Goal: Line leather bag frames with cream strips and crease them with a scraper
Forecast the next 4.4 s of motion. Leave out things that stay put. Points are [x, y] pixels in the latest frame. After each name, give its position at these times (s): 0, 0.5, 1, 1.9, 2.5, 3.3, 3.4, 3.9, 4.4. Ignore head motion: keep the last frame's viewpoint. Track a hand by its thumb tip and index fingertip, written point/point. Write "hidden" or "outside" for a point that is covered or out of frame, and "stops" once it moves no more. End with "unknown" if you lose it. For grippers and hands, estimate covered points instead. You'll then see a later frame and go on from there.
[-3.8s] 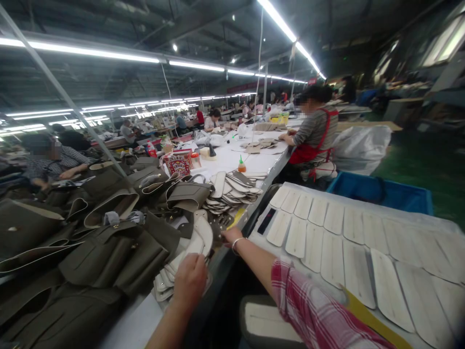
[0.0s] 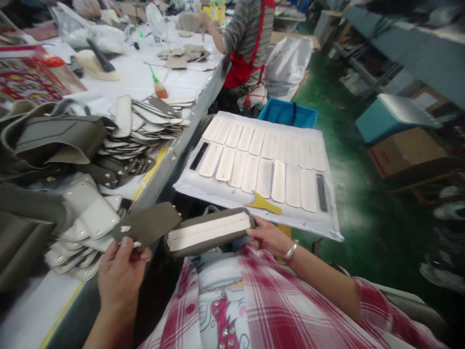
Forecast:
olive leather base panel with metal studs: [144, 226] [133, 225] [117, 231] [174, 230] [225, 200] [223, 197] [226, 196] [241, 192] [238, 192]
olive leather bag body with cream strip: [209, 233] [209, 233] [207, 239] [181, 260] [209, 232] [210, 232] stops
left hand: [134, 237]/[130, 242] [117, 240]/[121, 242] [98, 253]/[108, 253] [130, 245]/[140, 246] [159, 246]/[164, 234] [160, 240]/[168, 228] [161, 236]/[170, 227] [162, 234]/[174, 224] [167, 233]/[176, 225]
right hand: [248, 232]/[246, 215] [243, 231]/[242, 219] [243, 231]/[254, 210] [207, 208]/[197, 204] [251, 194]/[251, 189] [254, 187]/[251, 179] [257, 187]/[255, 179] [268, 185]/[267, 177] [261, 186]/[259, 178]

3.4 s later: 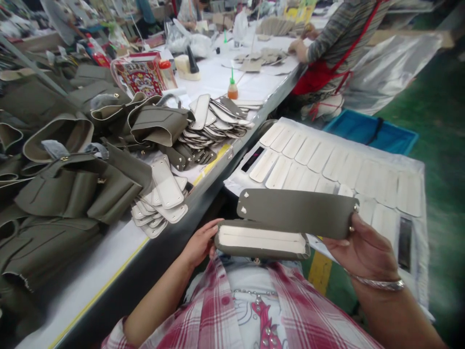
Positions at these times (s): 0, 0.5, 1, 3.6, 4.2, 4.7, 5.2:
olive leather base panel with metal studs: [297, 212] [310, 211] [312, 210] hidden hidden [267, 248] [272, 246]
olive leather bag body with cream strip: [262, 240] [262, 240] [263, 241] [262, 236] [264, 233] [268, 235] [271, 231]
yellow plastic scraper: [320, 234] [320, 234] [320, 234] [320, 234] [320, 234] [313, 226] [319, 230]
right hand: [351, 218]/[343, 206] [358, 217]/[356, 207] [350, 215]/[346, 205] [309, 233]/[311, 235] [305, 235]/[309, 237] [318, 237]/[321, 229] [322, 237]/[321, 232]

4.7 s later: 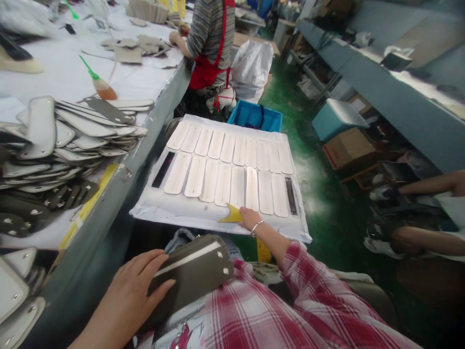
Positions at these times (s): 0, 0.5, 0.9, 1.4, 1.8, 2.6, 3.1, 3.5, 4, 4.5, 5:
olive leather base panel with metal studs: [182, 281] [180, 282] [174, 287] [174, 287] [175, 285] [176, 288] [174, 291] [175, 294] [174, 289] [172, 282] [174, 280]
olive leather bag body with cream strip: [182, 263] [181, 258] [174, 264] [176, 261] [174, 264] [174, 266] [173, 268] [174, 270] [174, 270] [164, 301] [158, 305]
yellow plastic scraper: [234, 215] [237, 218] [249, 224] [231, 230] [227, 234] [225, 229] [226, 233] [228, 243] [227, 249] [226, 254] [225, 255]
left hand: [170, 281]/[167, 259] [209, 245]/[210, 230] [207, 205]/[211, 214] [207, 202]/[218, 215] [217, 227]/[213, 240] [216, 229]/[217, 234] [217, 232]/[216, 241] [218, 239]/[215, 242] [221, 245]/[221, 242] [220, 249]/[221, 245] [219, 245]/[220, 241]
right hand: [240, 223]/[241, 214] [241, 223]/[240, 219] [252, 232]/[251, 230] [232, 244]/[221, 223] [215, 224]/[224, 223] [202, 222]/[214, 223] [202, 226]/[214, 226] [205, 228]/[218, 232] [209, 233]/[222, 239] [213, 235]/[225, 243] [214, 238]/[212, 234]

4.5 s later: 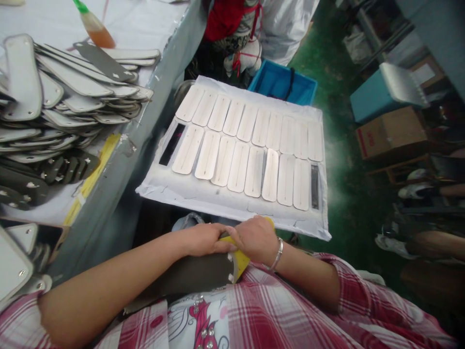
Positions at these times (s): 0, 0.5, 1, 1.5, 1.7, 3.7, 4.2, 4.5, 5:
olive leather bag body with cream strip: [171, 294] [165, 298] [164, 299] [162, 304] [157, 297] [171, 289] [173, 260] [176, 254] [178, 247]
yellow plastic scraper: [242, 256] [241, 255] [240, 261] [238, 266] [237, 261] [257, 206] stops
right hand: [227, 230]/[240, 238] [228, 233]/[225, 226] [229, 235]/[231, 232] [232, 240]/[232, 236] [231, 243]/[232, 235] [250, 249]/[247, 273] [242, 251]/[248, 261] [240, 246]/[246, 254] [233, 248]/[243, 256]

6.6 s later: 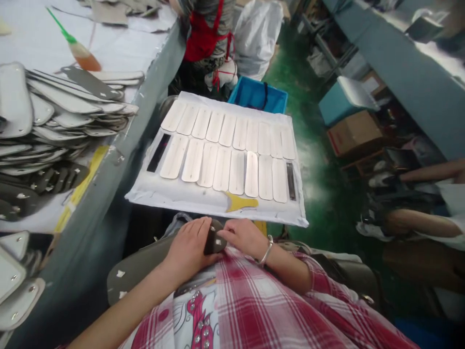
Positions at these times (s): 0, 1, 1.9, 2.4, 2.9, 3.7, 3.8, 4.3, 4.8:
olive leather base panel with metal studs: [167, 260] [170, 256] [168, 260] [165, 263] [154, 266] [152, 267] [152, 266] [151, 267] [147, 264]
olive leather bag body with cream strip: [164, 245] [167, 243] [165, 247] [165, 260] [153, 264] [152, 266] [151, 265] [151, 265] [146, 263]
left hand: [218, 254]/[213, 221] [220, 250]/[214, 223] [214, 256]/[205, 222] [101, 293]/[102, 302] [100, 292]/[99, 310] [102, 293]/[93, 310] [102, 294]/[92, 310] [97, 294]/[93, 298] [98, 284]/[90, 295]
right hand: [220, 233]/[227, 238] [221, 232]/[228, 238] [220, 233]/[228, 232] [142, 294]/[136, 248] [119, 316]/[111, 268] [122, 310]/[111, 267] [122, 310]/[112, 267] [110, 316]/[105, 268] [111, 315]/[106, 267]

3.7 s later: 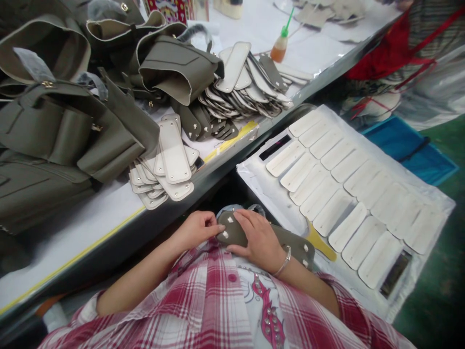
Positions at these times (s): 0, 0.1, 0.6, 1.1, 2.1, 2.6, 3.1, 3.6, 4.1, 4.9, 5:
olive leather base panel with metal studs: [265, 241] [265, 241] [266, 242] [263, 236] [264, 240] [267, 244] [269, 247] [268, 241] [259, 242] [276, 247] [275, 246]
olive leather bag body with cream strip: [265, 240] [265, 240] [266, 240] [263, 234] [264, 238] [267, 243] [269, 245] [269, 239] [262, 235] [277, 242] [276, 242]
left hand: [224, 228]/[212, 232] [224, 227]/[212, 231] [224, 226]/[214, 224] [227, 220]/[215, 221] [233, 221]/[220, 223] [229, 235]/[216, 225] [225, 248]/[235, 212] [224, 242]/[239, 216] [232, 250]/[246, 217] [307, 278]/[323, 252] [304, 275]/[319, 248]
right hand: [228, 249]/[233, 214] [229, 249]/[234, 215] [221, 246]/[230, 212] [220, 245]/[228, 211] [227, 243]/[234, 213] [232, 251]/[237, 216] [234, 255]/[243, 216] [234, 247]/[240, 217] [278, 271]/[287, 230] [338, 285]/[329, 278] [333, 284]/[325, 286]

